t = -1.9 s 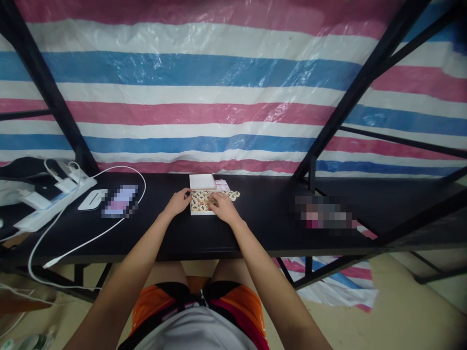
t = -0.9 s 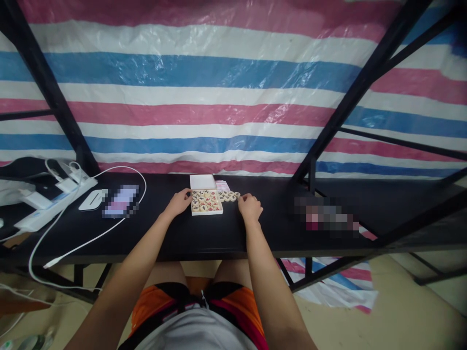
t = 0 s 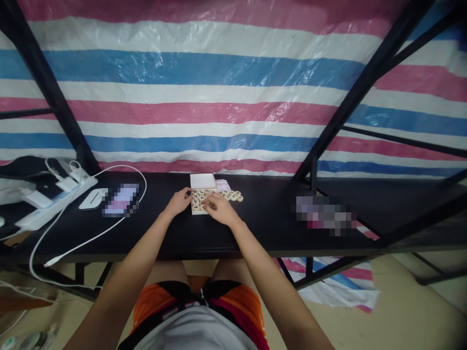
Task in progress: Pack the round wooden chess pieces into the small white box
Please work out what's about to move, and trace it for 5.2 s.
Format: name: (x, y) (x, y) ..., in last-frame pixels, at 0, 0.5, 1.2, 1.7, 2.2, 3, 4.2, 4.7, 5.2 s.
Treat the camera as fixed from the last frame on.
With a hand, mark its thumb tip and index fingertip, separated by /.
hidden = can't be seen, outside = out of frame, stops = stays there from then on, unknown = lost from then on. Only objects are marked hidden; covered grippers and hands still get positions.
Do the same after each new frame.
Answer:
round wooden chess piece, black character: (204, 205) (203, 206) (225, 199) (226, 200) (226, 199) hidden hidden hidden hidden
round wooden chess piece, black character: hidden hidden hidden hidden hidden (199, 206) (228, 194) (232, 196) (231, 198)
right hand: (206, 205)/(203, 205) (202, 210)/(199, 204) (225, 200)/(225, 192) (227, 198)/(226, 197) (228, 196)/(225, 196) (199, 208)/(196, 205) (226, 195)/(224, 195) (235, 197)/(232, 197) (232, 198)/(232, 198)

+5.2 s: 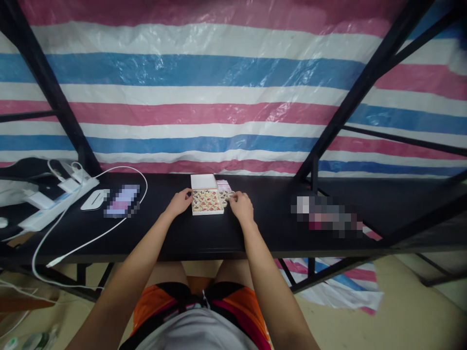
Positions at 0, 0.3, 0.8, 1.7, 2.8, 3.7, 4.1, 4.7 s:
round wooden chess piece, black character: hidden hidden hidden hidden hidden (199, 209) (201, 207) (244, 200)
right hand: (233, 198)/(232, 198) (234, 199)/(233, 198) (235, 200)/(233, 200) (231, 200)/(229, 198) (223, 198)/(220, 201) (196, 215)/(196, 211) (200, 209)/(201, 212) (244, 197)/(245, 200)

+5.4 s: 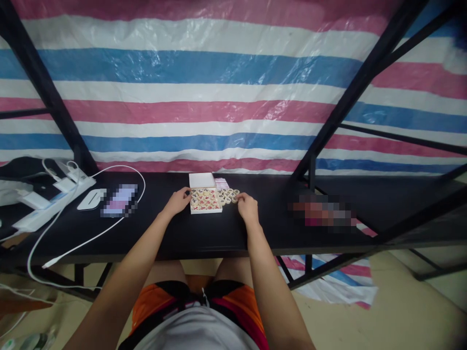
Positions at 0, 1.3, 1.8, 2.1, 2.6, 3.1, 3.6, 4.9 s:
round wooden chess piece, black character: hidden (206, 199) (239, 192) (245, 201) (242, 201) stops
round wooden chess piece, black character: hidden hidden hidden hidden hidden (210, 200) (221, 201) (227, 202)
left hand: (192, 196)/(193, 192) (206, 203)/(205, 198) (198, 195)/(199, 194) (195, 197)/(197, 195) (200, 202)/(201, 199) (206, 203)/(205, 199) (203, 201)/(205, 199) (195, 197)/(195, 194)
right hand: (243, 200)/(236, 197) (211, 205)/(207, 196) (236, 195)/(238, 191) (244, 202)/(247, 200) (239, 202)/(241, 201) (217, 201)/(214, 197) (220, 203)/(217, 202) (229, 202)/(227, 201)

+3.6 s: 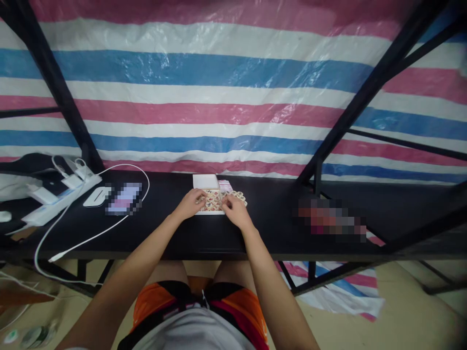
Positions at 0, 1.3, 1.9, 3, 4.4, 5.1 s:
round wooden chess piece, black character: hidden hidden (216, 206) (235, 208) stops
left hand: (206, 202)/(208, 200) (197, 197)/(198, 195) (211, 210)/(211, 210) (207, 225)/(211, 225) (204, 222)/(207, 215) (204, 222)/(207, 215)
right hand: (223, 204)/(219, 203) (232, 203)/(230, 202) (220, 215)/(216, 206) (236, 211)/(235, 209) (264, 214)/(266, 208) (202, 192)/(203, 190)

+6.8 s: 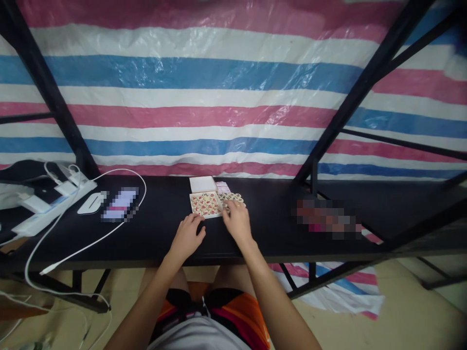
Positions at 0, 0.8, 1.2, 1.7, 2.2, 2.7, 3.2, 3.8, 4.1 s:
round wooden chess piece, black character: (225, 205) (249, 205) (248, 211) stops
left hand: (204, 226)/(206, 221) (204, 229)/(206, 222) (204, 229)/(206, 222) (205, 229)/(207, 222) (204, 229)/(207, 223) (201, 215)/(204, 212) (197, 194)/(197, 194) (202, 198)/(200, 200) (202, 199)/(200, 200)
right hand: (227, 206)/(225, 202) (248, 207)/(248, 205) (250, 216)/(249, 213) (249, 217)/(247, 212) (246, 219)/(241, 212) (248, 217)/(243, 213) (245, 213)/(239, 211) (222, 217)/(218, 214) (222, 216)/(218, 214)

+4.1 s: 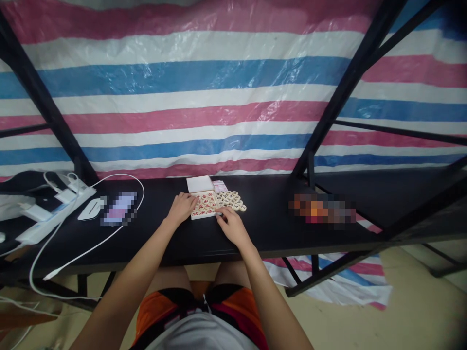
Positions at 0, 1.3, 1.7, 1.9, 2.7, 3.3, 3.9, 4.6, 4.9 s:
round wooden chess piece, red character: hidden (197, 202) (197, 202) (196, 202) (185, 194) (184, 201) stops
round wooden chess piece, red character: hidden hidden hidden hidden hidden (193, 202) (192, 203) (179, 200) (178, 204)
left hand: (198, 199)/(196, 201) (199, 201)/(198, 202) (199, 201)/(199, 203) (199, 202)/(198, 204) (187, 195)/(191, 195) (185, 197)/(186, 200) (196, 204)/(194, 203) (182, 198)/(181, 199) (180, 202)/(176, 206)

